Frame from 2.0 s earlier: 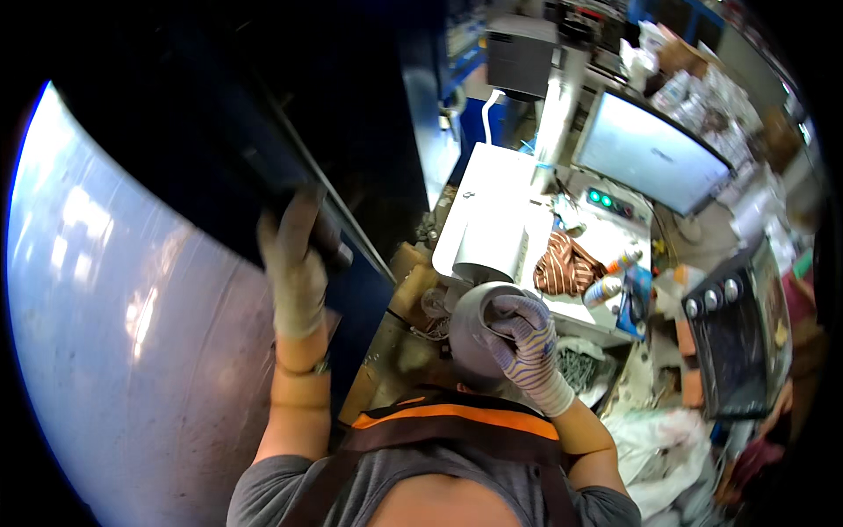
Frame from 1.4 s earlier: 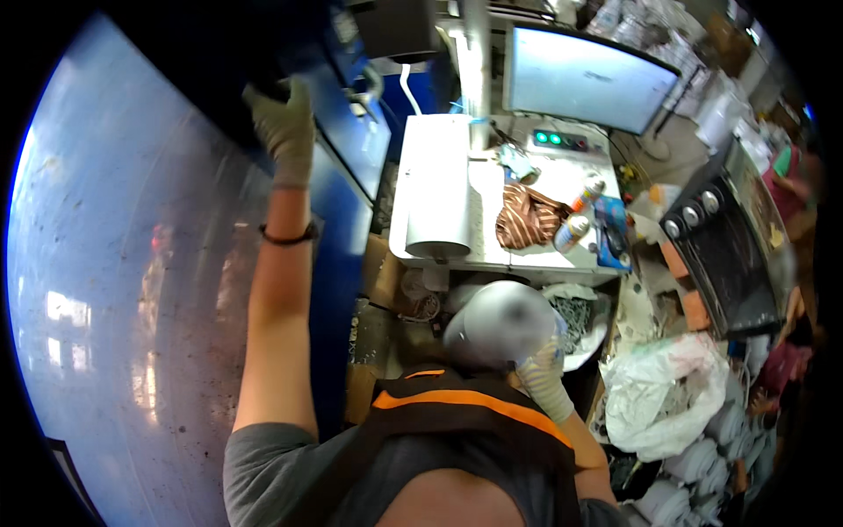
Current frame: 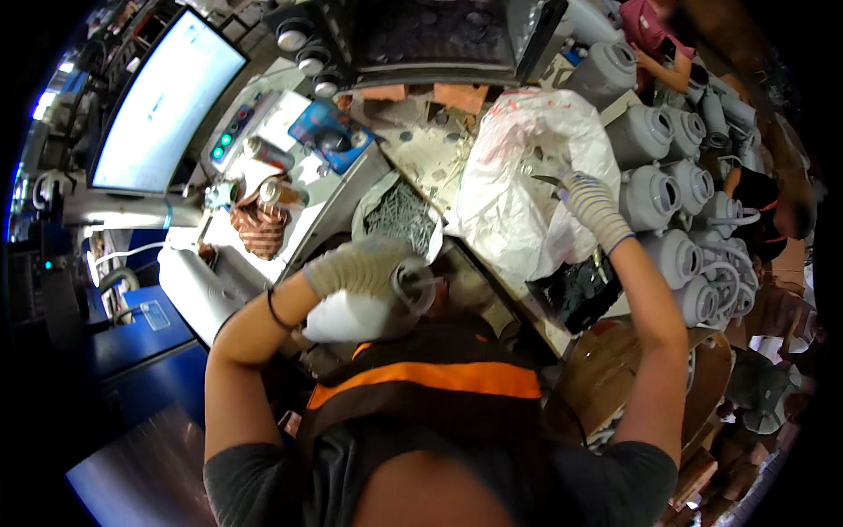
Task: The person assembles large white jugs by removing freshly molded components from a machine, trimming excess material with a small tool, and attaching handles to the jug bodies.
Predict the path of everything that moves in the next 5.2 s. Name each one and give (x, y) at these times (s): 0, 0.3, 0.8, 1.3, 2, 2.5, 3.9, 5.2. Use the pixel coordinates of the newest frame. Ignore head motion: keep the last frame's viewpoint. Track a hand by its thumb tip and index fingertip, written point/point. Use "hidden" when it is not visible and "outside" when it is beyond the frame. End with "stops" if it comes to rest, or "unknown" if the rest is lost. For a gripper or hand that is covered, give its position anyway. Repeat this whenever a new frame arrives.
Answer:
light gray plastic jug: (366, 303) (357, 309) (365, 320) (324, 288) (362, 208) (358, 194) (489, 204) (319, 281)
small red-handled trimming tool: (553, 184) (454, 275) (433, 312) (425, 341) (403, 284) (541, 182) hidden hidden
left hand: (399, 314)/(419, 277) (398, 318)/(426, 280) (406, 333)/(421, 296) (401, 342)/(418, 295) (411, 254)/(412, 228) (367, 225)/(360, 201) (502, 243)/(497, 233) (305, 290)/(287, 293)
right hand: (546, 191)/(550, 192) (470, 279)/(481, 261) (463, 312)/(480, 297) (446, 333)/(474, 328) (415, 272)/(419, 294) (540, 184)/(538, 187) (521, 195)/(534, 187) (384, 40)/(396, 38)

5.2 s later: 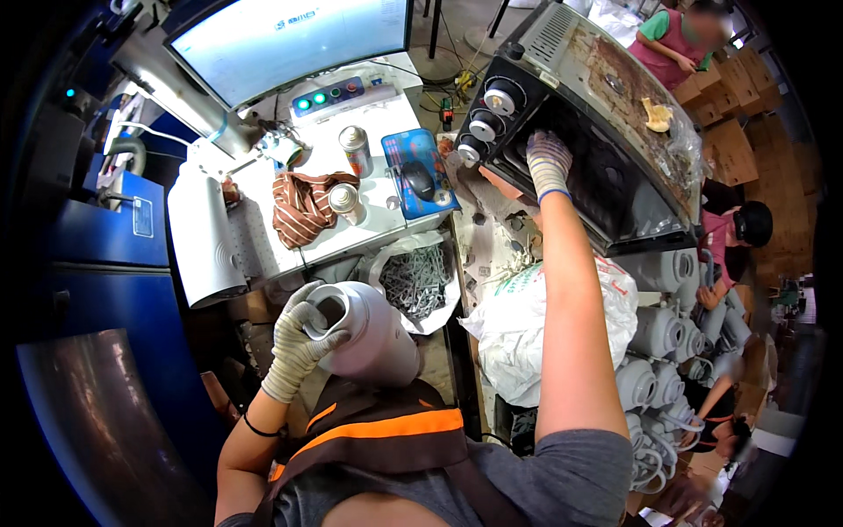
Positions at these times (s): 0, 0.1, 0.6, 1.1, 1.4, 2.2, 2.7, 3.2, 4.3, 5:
light gray plastic jug: (365, 336) (357, 333) (342, 294) (326, 351) (314, 327) (378, 339) (379, 345) (385, 350) (377, 338) (378, 347)
small dark gray disc: hidden hidden hidden hidden (561, 194) (428, 414) (428, 420) (428, 422) (431, 413) (437, 407)
left hand: (348, 338)/(323, 325) (344, 331)/(317, 320) (268, 234)/(270, 220) (241, 303)/(251, 283) (224, 260)/(241, 244) (334, 216)/(348, 217) (338, 227)/(349, 221) (336, 231)/(355, 226) (312, 225)/(337, 222) (315, 222)/(334, 214)
right hand: (532, 133)/(540, 137) (540, 131)/(546, 136) (547, 190)/(546, 190) (552, 163)/(563, 157) (559, 191)/(560, 184) (437, 412)/(436, 404) (424, 431)/(433, 409) (426, 430)/(420, 423) (434, 426)/(437, 400) (425, 421)/(428, 408)

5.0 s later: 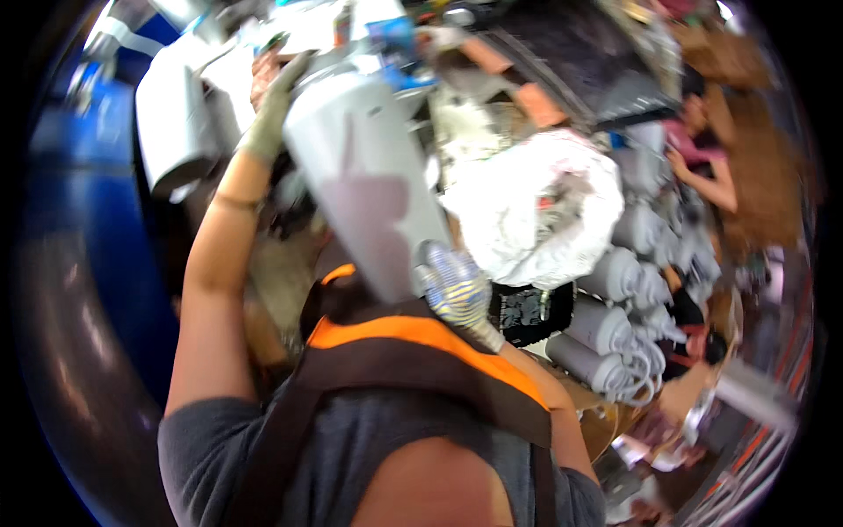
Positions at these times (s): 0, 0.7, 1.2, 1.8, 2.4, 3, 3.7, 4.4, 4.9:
light gray plastic jug: (365, 182) (402, 133) (419, 128) (403, 172) (392, 186) (388, 191) (363, 179) (340, 161) (391, 177)
small dark gray disc: (432, 256) (447, 237) (456, 258) (458, 254) (449, 271) (451, 272) (541, 87) hidden hidden
small dark gray disc: hidden hidden hidden hidden hidden hidden hidden (530, 60) (450, 263)
left hand: (302, 58)/(319, 57) (315, 3)/(348, 2) outside (394, 14)/(415, 24) (370, 52)/(379, 63) (374, 51)/(382, 51) (291, 62)/(307, 67) (276, 62)/(284, 70) (369, 36)/(375, 49)
right hand: (419, 274)/(422, 257) (462, 234)/(437, 212) (472, 245)/(454, 236) (456, 267)/(462, 244) (456, 273)/(457, 263) (449, 266)/(450, 268) (539, 85)/(539, 88) (535, 63)/(535, 59) (466, 259)/(453, 251)

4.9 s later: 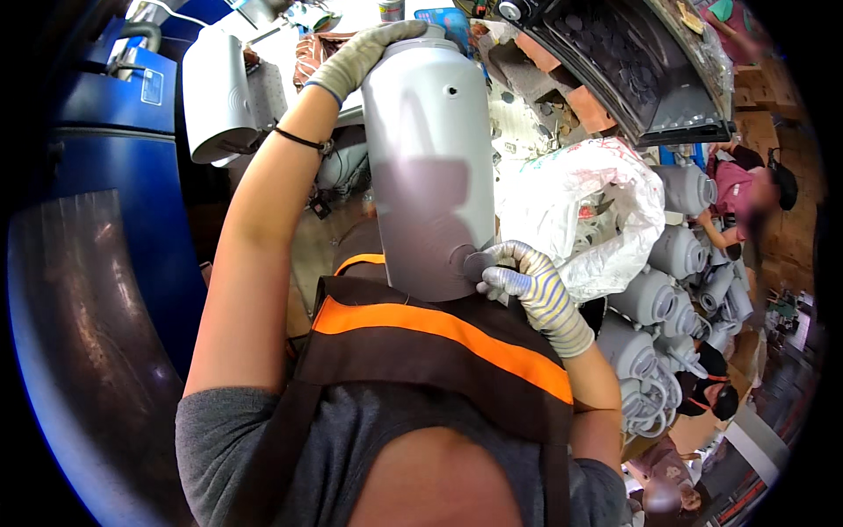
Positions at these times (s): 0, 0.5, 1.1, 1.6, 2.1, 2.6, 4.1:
light gray plastic jug: (431, 169) (434, 186) (431, 187) (428, 184) (410, 190) (402, 179) (298, 84)
left hand: (419, 24)/(426, 38) (446, 54)/(440, 52) (417, 65)/(431, 48) (410, 47)/(411, 51) (376, 49)/(385, 54) (330, 35)/(357, 36) (183, 111)/(191, 110)
right hand: (494, 265)/(482, 254) (484, 270)/(481, 265) (489, 276)/(494, 259) (478, 291)/(483, 263) (473, 282)/(496, 243) (478, 267)/(476, 230) (407, 136)/(412, 121)

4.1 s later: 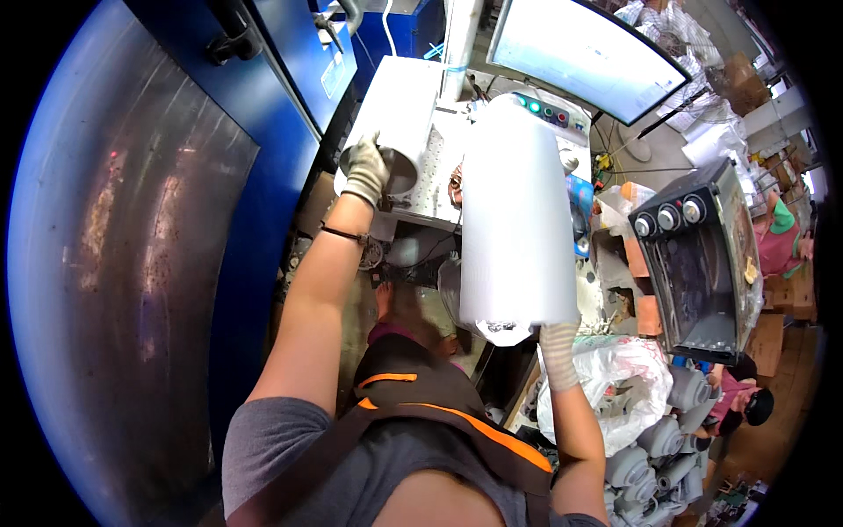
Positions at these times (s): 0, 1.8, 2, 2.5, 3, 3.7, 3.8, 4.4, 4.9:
light gray plastic jug: (516, 217) (422, 152) stops
light gray plastic jug: (393, 138) (502, 337) (546, 392) (604, 480) (613, 493) (636, 476) (638, 474) (634, 475) (654, 474)
curved gray plastic handle: hidden hidden hidden outside outside (654, 434) (645, 418) (661, 428) (685, 426)
left hand: (371, 128)/(375, 133) (488, 333)/(484, 337) (601, 285)/(594, 285) (620, 444)/(635, 441) (609, 463)/(631, 451) (599, 458)/(622, 444) (601, 456)/(624, 444) (625, 433)/(621, 437) (653, 442)/(650, 442)
right hand: (542, 294)/(548, 283) (492, 383)/(503, 373) (503, 432)/(517, 416) outside outside (632, 460)/(626, 452) (632, 442)/(624, 435) (600, 487)/(612, 498) (629, 494)/(634, 508)

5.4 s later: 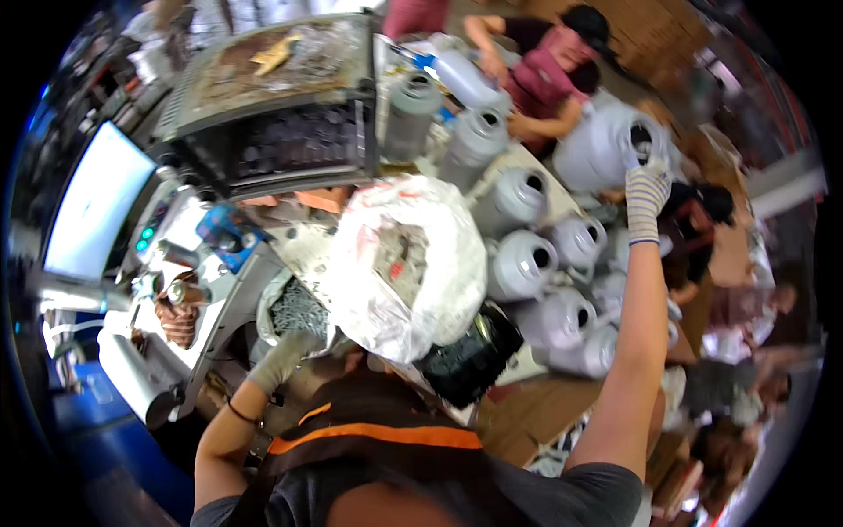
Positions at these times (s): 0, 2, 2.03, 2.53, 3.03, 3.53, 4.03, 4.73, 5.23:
light gray plastic jug: hidden hidden hidden hidden hidden (104, 499) (149, 488) (151, 444) (215, 411)

